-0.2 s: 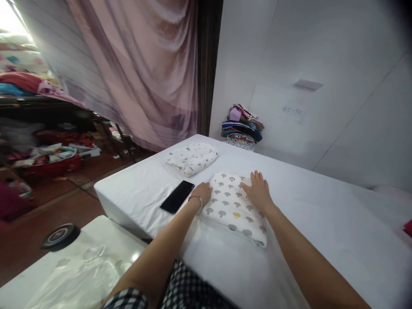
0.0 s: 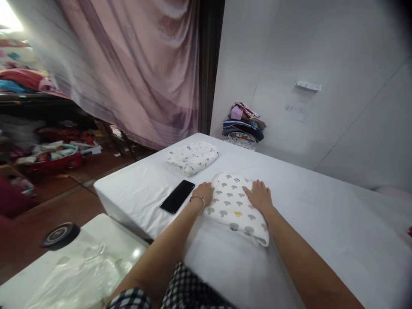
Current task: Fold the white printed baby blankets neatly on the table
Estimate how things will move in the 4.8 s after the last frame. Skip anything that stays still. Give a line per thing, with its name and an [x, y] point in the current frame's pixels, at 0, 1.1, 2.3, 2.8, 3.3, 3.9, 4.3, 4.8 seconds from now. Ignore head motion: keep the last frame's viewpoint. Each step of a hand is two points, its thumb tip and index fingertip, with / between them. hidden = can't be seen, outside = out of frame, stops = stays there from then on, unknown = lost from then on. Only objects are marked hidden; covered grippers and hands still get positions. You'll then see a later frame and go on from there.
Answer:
white mushroom-print baby blanket: [236, 206] [237, 203] [237, 203] [237, 203] [237, 206] [237, 206] [240, 213] [240, 213]
left hand: [213, 188]/[211, 188] [229, 191]/[225, 180] [207, 199]/[203, 194] [207, 199]/[203, 194] [206, 198]/[204, 194] stops
right hand: [245, 188]/[254, 182] [240, 221]/[241, 207] unknown

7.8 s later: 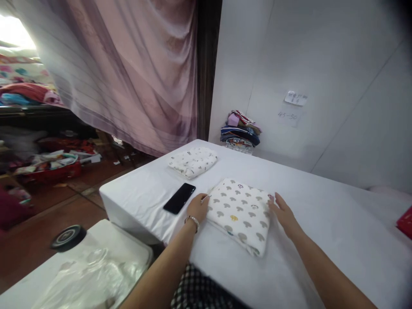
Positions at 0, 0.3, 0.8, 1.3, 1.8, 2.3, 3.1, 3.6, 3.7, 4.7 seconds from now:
white mushroom-print baby blanket: [239, 211] [241, 211] [240, 210] [242, 210] [255, 213] [255, 212] [251, 209] [249, 209] [250, 210] [253, 211]
left hand: [208, 198]/[209, 198] [209, 197]/[208, 197] [208, 197]/[208, 198] [208, 198]/[209, 200] [209, 199]/[211, 204] [223, 209]/[222, 207] [222, 211]/[221, 210] [222, 210]/[220, 209] [222, 210]/[220, 209] [229, 196]/[220, 196]
right hand: [268, 201]/[273, 194] [271, 213]/[268, 212] [264, 204]/[256, 204] [261, 207]/[255, 203] [275, 210]/[269, 209] [274, 209]/[271, 208] [231, 185]/[234, 177] [230, 186]/[232, 180] [228, 188]/[231, 181] [284, 216]/[286, 213]

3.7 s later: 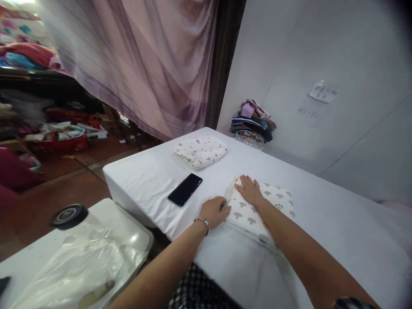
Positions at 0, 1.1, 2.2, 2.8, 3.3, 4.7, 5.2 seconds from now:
white mushroom-print baby blanket: [260, 213] [262, 213] [260, 210] [277, 214] [260, 214] [261, 211] [260, 209]
left hand: [229, 208]/[227, 207] [239, 195]/[228, 191] [233, 200]/[227, 189] [243, 164]/[246, 171] [242, 181]/[236, 186] [244, 188]/[237, 179] [242, 188]/[237, 191]
right hand: [237, 184]/[240, 177] [297, 225]/[297, 220] [292, 243]/[286, 223] [330, 226]/[313, 216] [288, 203]/[282, 202] [264, 202]/[267, 191] [259, 222]/[259, 206]

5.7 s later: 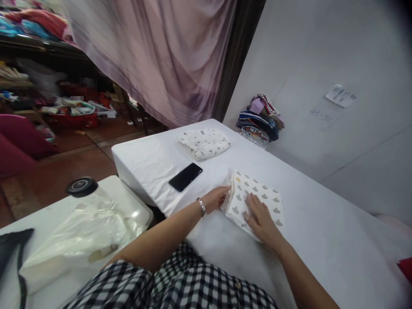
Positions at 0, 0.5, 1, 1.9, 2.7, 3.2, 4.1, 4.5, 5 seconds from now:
white mushroom-print baby blanket: [255, 203] [254, 208] [254, 207] [250, 204] [250, 209] [254, 211] [254, 222] [254, 218] [256, 218]
left hand: [232, 187]/[234, 193] [223, 198]/[228, 202] [230, 207]/[223, 197] [232, 201]/[224, 191] [214, 209]/[230, 196] [224, 208]/[234, 196] [240, 182]/[239, 189] [243, 182]/[236, 183] [240, 204]/[232, 186]
right hand: [245, 216]/[246, 198] [233, 223]/[232, 200] [235, 230]/[234, 207] [279, 252]/[281, 231] [280, 243]/[275, 226] [281, 240]/[279, 221] [282, 204]/[276, 203] [282, 202]/[284, 202] [287, 226]/[294, 218]

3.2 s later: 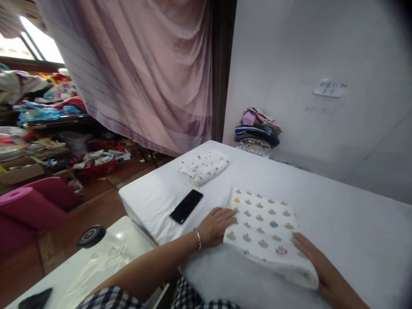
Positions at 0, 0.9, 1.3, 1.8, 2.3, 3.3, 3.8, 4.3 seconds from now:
white mushroom-print baby blanket: [267, 232] [271, 247] [270, 241] [272, 240] [274, 238] stops
left hand: [229, 235]/[237, 219] [241, 201]/[243, 209] [245, 201]/[240, 202] [245, 227]/[235, 207] [239, 232]/[233, 220] [236, 246]/[236, 233] [234, 244]/[236, 237] [237, 234]/[236, 228]
right hand: [305, 268]/[296, 242] [293, 220]/[289, 218] [294, 217]/[300, 215] [307, 248]/[316, 235] [312, 256]/[321, 239] [257, 251]/[254, 230] [254, 260]/[247, 236] [244, 269]/[241, 238]

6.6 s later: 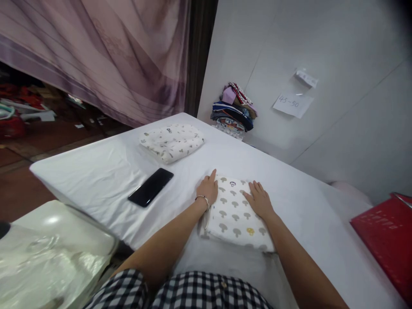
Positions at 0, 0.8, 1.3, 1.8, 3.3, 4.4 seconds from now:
left hand: [216, 181]/[215, 171] [219, 181]/[213, 173] [229, 207]/[225, 192] [222, 201]/[216, 187] [218, 192]/[208, 177] [214, 211]/[202, 198]
right hand: [246, 193]/[250, 184] [228, 220]/[228, 200] [214, 241]/[216, 214] [273, 227]/[275, 216] [267, 214]/[261, 207] [263, 216]/[261, 209]

